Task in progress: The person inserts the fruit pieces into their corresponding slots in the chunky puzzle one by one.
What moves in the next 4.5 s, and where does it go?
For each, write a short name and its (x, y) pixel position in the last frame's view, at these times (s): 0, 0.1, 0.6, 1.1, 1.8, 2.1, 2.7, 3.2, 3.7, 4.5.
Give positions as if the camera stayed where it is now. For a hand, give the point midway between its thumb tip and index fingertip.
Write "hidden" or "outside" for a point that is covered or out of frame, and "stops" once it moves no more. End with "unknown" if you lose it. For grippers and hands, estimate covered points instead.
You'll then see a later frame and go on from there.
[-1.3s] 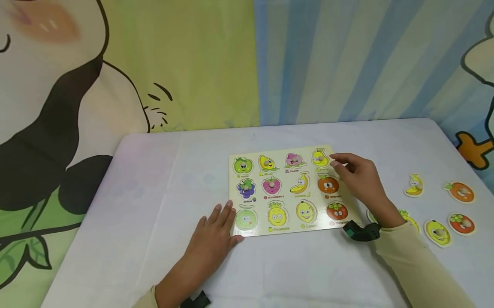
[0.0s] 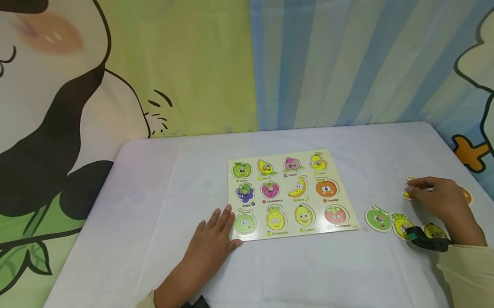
yellow banana puzzle piece: (410, 188) (410, 188) (408, 180) (387, 170) (337, 176) (321, 178) (308, 181) (301, 186) stops
right hand: (412, 189) (414, 189) (412, 182) (390, 171) (337, 177) (323, 179) (308, 182) (300, 187) stops

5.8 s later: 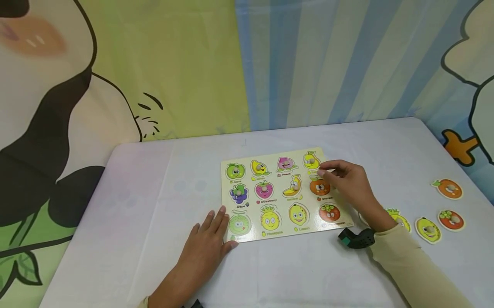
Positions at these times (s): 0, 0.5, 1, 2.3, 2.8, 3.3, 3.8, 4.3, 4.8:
orange fruit puzzle piece: (448, 189) (448, 189) (448, 189) (448, 189) (452, 185) (454, 182) (420, 166) (379, 169) (358, 173)
right hand: (320, 170) (365, 153) (410, 156) unknown

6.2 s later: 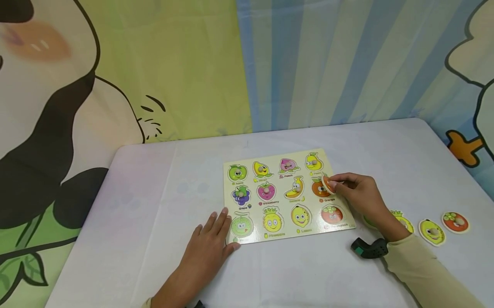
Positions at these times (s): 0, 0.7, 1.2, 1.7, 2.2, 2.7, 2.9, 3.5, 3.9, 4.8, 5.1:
right hand: (328, 183) (322, 185) (322, 186) (322, 187) (336, 178) (348, 176) (352, 178) (373, 198) (379, 205) (374, 217) (375, 216)

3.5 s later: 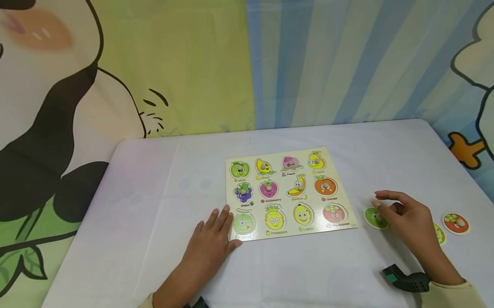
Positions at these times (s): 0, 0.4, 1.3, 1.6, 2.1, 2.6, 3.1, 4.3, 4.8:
green melon puzzle piece: (376, 217) (376, 217) (376, 216) (376, 217) (372, 214) (357, 213) (339, 215) (291, 221) (262, 222)
right hand: (375, 198) (382, 205) (376, 217) (377, 216) (372, 213) (357, 213) (340, 215) (290, 220) (262, 221)

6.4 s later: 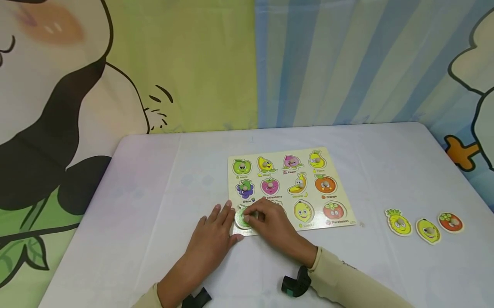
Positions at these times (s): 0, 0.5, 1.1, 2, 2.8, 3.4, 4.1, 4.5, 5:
right hand: (242, 217) (240, 218) (240, 217) (241, 218) (241, 216) (241, 214) (246, 215) (263, 211) (295, 202)

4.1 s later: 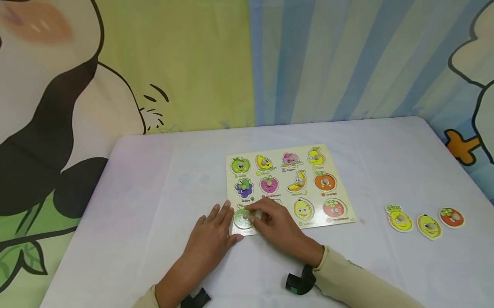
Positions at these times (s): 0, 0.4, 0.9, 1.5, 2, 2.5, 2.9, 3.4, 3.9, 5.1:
yellow pineapple puzzle piece: (399, 219) (399, 219) (399, 219) (399, 219) (399, 219) (399, 219) (399, 218) (396, 214) (349, 213) (309, 211)
right hand: (245, 215) (262, 210) (295, 201) (343, 199) (381, 197) (406, 216) (401, 218) (398, 216) (353, 214) (308, 212)

